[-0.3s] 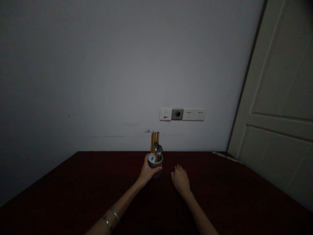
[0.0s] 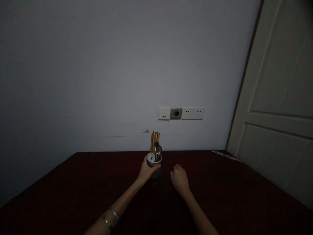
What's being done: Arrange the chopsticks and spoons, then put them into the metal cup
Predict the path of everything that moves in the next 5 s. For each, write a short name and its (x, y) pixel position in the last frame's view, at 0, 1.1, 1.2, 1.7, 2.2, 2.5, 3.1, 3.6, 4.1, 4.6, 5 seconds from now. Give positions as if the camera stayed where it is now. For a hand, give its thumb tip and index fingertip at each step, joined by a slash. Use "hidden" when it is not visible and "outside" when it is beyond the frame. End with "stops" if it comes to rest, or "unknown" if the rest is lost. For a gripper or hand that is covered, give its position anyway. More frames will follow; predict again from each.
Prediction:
metal cup: (155, 166) (84, 170) (72, 174) (60, 192) (59, 197) (61, 199) (59, 202) stops
white ceramic spoon: (151, 157) (78, 159) (66, 164) (53, 179) (53, 186) (54, 187) (51, 192) stops
slim long-handled metal spoon: (156, 147) (88, 147) (77, 150) (67, 163) (67, 168) (68, 170) (65, 172) (64, 173) stops
left hand: (159, 165)/(153, 155) (87, 165)/(82, 158) (77, 169)/(72, 162) (64, 187)/(59, 176) (64, 193)/(59, 181) (65, 196)/(60, 183) (62, 200)/(57, 185) (63, 202)/(54, 183) outside/(28, 205) (43, 185)/(50, 188) (46, 183)/(53, 186)

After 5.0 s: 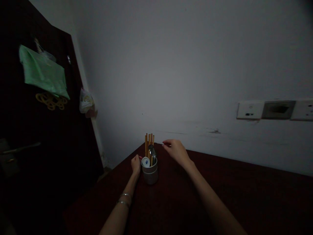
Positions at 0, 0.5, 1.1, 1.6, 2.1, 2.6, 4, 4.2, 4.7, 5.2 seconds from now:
larger metal spoon: hidden (153, 153) (153, 153) (159, 142) (163, 134) (157, 130) (170, 157) stops
left hand: (139, 155)/(142, 159) (141, 155)/(143, 159) (141, 155)/(143, 159) (131, 148)/(134, 150) (159, 143)/(160, 142) (157, 134)/(158, 137) (145, 159)/(145, 160) stops
right hand: (164, 146)/(163, 143) (157, 152)/(157, 152) (156, 154)/(156, 156) (160, 143)/(157, 144) (167, 133)/(165, 133) (159, 145)/(158, 141) (171, 163)/(172, 164) (172, 163)/(173, 165) (173, 164)/(174, 165) (171, 159)/(170, 159)

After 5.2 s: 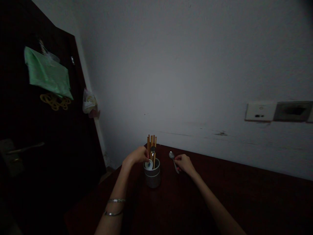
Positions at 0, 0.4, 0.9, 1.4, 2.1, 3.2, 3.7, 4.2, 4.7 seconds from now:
white ceramic spoon: (149, 165) (149, 165) (150, 158) (148, 144) (155, 142) (186, 156) stops
left hand: (149, 161)/(149, 162) (148, 161)/(148, 162) (148, 149)/(149, 151) (142, 134)/(142, 135) (149, 134)/(148, 133) (145, 142)/(146, 145) (145, 139)/(146, 142) (154, 147)/(155, 145) (154, 147)/(156, 149)
right hand: (175, 162)/(174, 161) (154, 171)/(153, 156) (152, 174)/(151, 158) (158, 168)/(158, 152) (161, 155)/(162, 159) (185, 160)/(186, 162) (184, 161)/(186, 165) (180, 153)/(181, 156) (150, 171)/(152, 155)

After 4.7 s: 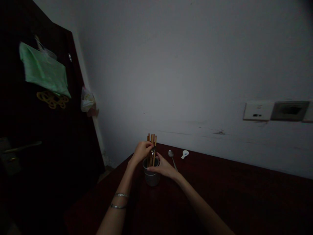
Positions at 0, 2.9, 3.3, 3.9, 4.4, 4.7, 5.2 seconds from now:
reddish-brown wooden chopstick: hidden hidden hidden (159, 147) (180, 126) (172, 129) (139, 138)
light wooden chopstick: hidden hidden hidden (160, 148) (183, 127) (174, 130) (182, 163)
left hand: (153, 146)/(155, 147) (148, 137)/(152, 143) (147, 160)/(151, 158) (146, 160)/(152, 160) (150, 138)/(151, 138) (170, 142)/(173, 142) (139, 142)/(138, 144)
right hand: (149, 169)/(151, 153) (151, 158)/(151, 154) (154, 156)/(154, 157) (158, 150)/(157, 152) (181, 126)/(178, 127) (172, 130)/(170, 131) (174, 156)/(178, 158)

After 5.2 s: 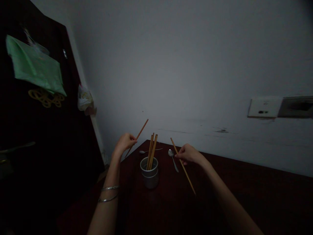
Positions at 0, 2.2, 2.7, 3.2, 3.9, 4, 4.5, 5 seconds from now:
white ceramic spoon: hidden (186, 153) (186, 153) (176, 195) (160, 199) (160, 201) (160, 199) (162, 197)
reddish-brown wooden chopstick: (137, 138) hidden (134, 171) stops
light wooden chopstick: (182, 164) (171, 185) stops
left hand: (137, 142)/(136, 144) (141, 164)/(141, 164) (141, 152)/(141, 155) (137, 138)/(138, 140) (138, 133)/(139, 134) (138, 132)/(139, 134) (149, 145)/(152, 141) (153, 154)/(154, 155)
right hand: (175, 156)/(179, 158) (183, 157)/(183, 157) (190, 159)/(190, 162) (196, 196)/(196, 206) (176, 198)/(177, 204) (176, 199)/(178, 205) (173, 196)/(178, 202) (175, 182)/(180, 192)

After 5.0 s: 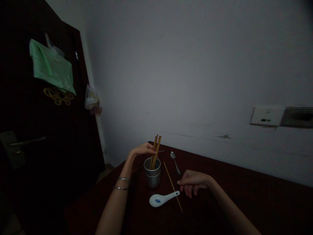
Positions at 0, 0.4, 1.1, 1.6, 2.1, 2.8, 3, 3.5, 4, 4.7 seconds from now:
brown wooden chopstick: (155, 151) (152, 149) (141, 129) (186, 154) (195, 164) (189, 162) stops
light wooden chopstick: (153, 152) (151, 151) (141, 132) (182, 154) (182, 176) (183, 183) (183, 181) (186, 180) (187, 172) (184, 166)
left hand: (157, 154)/(158, 155) (155, 150)/(156, 152) (140, 125)/(142, 125) (183, 142)/(182, 144) (182, 166)/(179, 162) (179, 168)/(172, 160) (179, 169)/(172, 162) (181, 175)/(181, 172) (184, 173)/(184, 172) (186, 162)/(185, 161)
right hand: (177, 182)/(182, 192) (180, 173)/(183, 182) (184, 154)/(184, 157) (184, 158)/(184, 164) (192, 165)/(195, 166) (196, 162)/(193, 166) (198, 165)/(194, 168) (198, 166)/(195, 170) (207, 162)/(202, 163) (209, 162)/(206, 162)

